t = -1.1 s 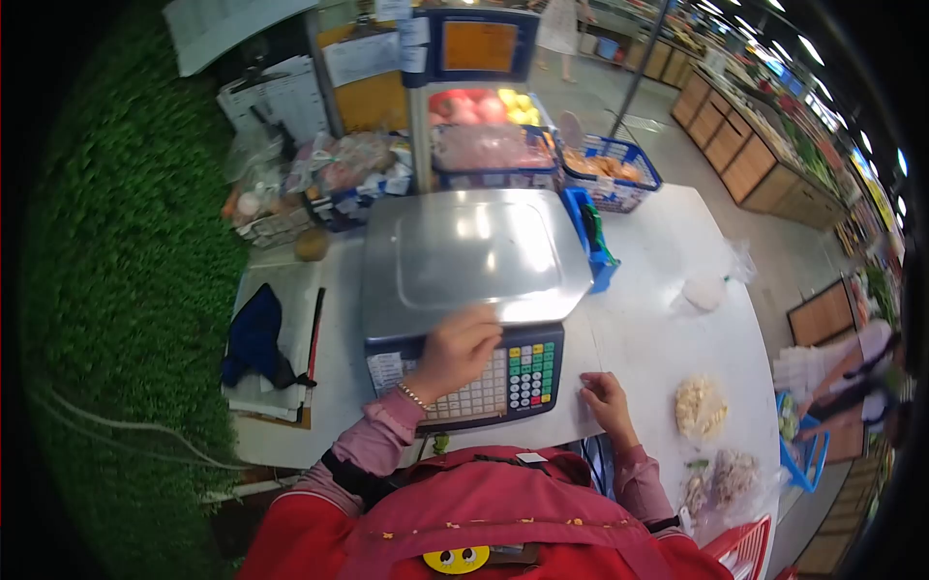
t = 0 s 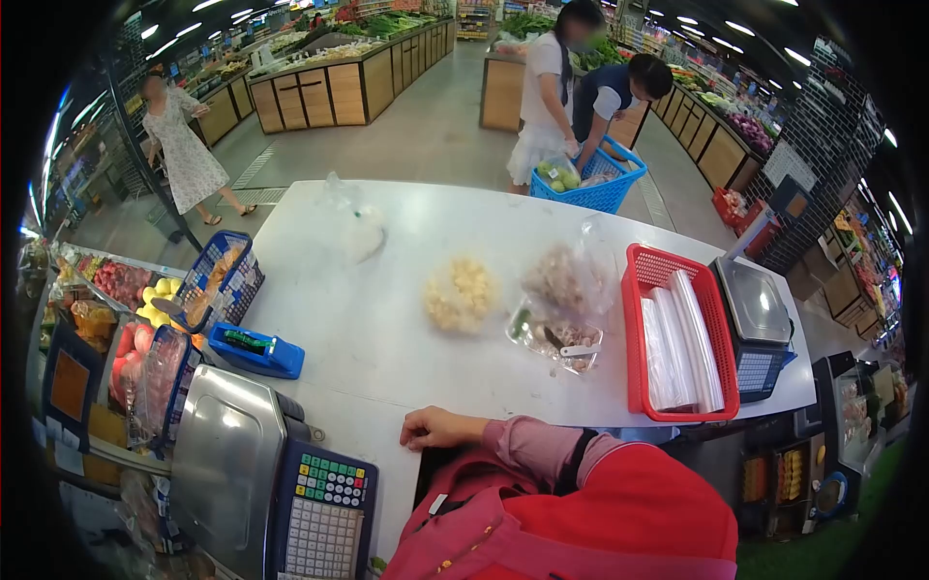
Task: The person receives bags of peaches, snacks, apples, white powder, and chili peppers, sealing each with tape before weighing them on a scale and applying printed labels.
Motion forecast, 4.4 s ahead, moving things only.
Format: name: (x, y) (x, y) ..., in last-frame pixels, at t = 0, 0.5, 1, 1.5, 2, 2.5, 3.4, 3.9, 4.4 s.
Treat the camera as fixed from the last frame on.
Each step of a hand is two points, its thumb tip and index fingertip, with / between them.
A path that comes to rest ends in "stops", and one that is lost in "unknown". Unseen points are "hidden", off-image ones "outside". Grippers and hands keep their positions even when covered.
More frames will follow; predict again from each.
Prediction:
plastic-wrapped pack of red chili peppers: hidden hidden (267, 111) (267, 111) (237, 235) (239, 396) (234, 471) stops

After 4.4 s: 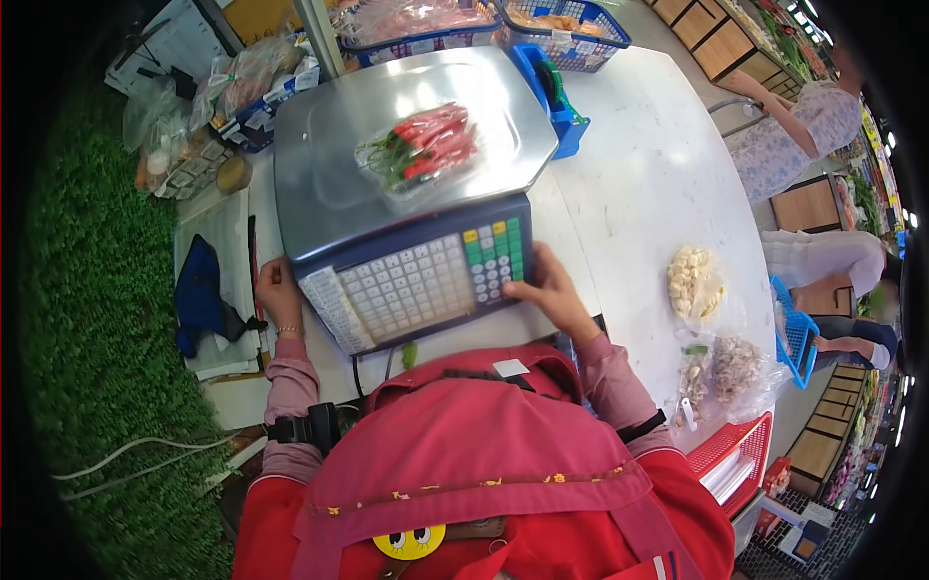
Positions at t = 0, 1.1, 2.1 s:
plastic-wrapped pack of red chili peppers: (421, 146) (424, 148) (559, 179)
left hand: (282, 258)/(283, 262) (381, 130)/(366, 122) (535, 180)/(511, 192)
right hand: (508, 284)/(520, 245) (544, 197)/(549, 195) (575, 200)/(617, 180)

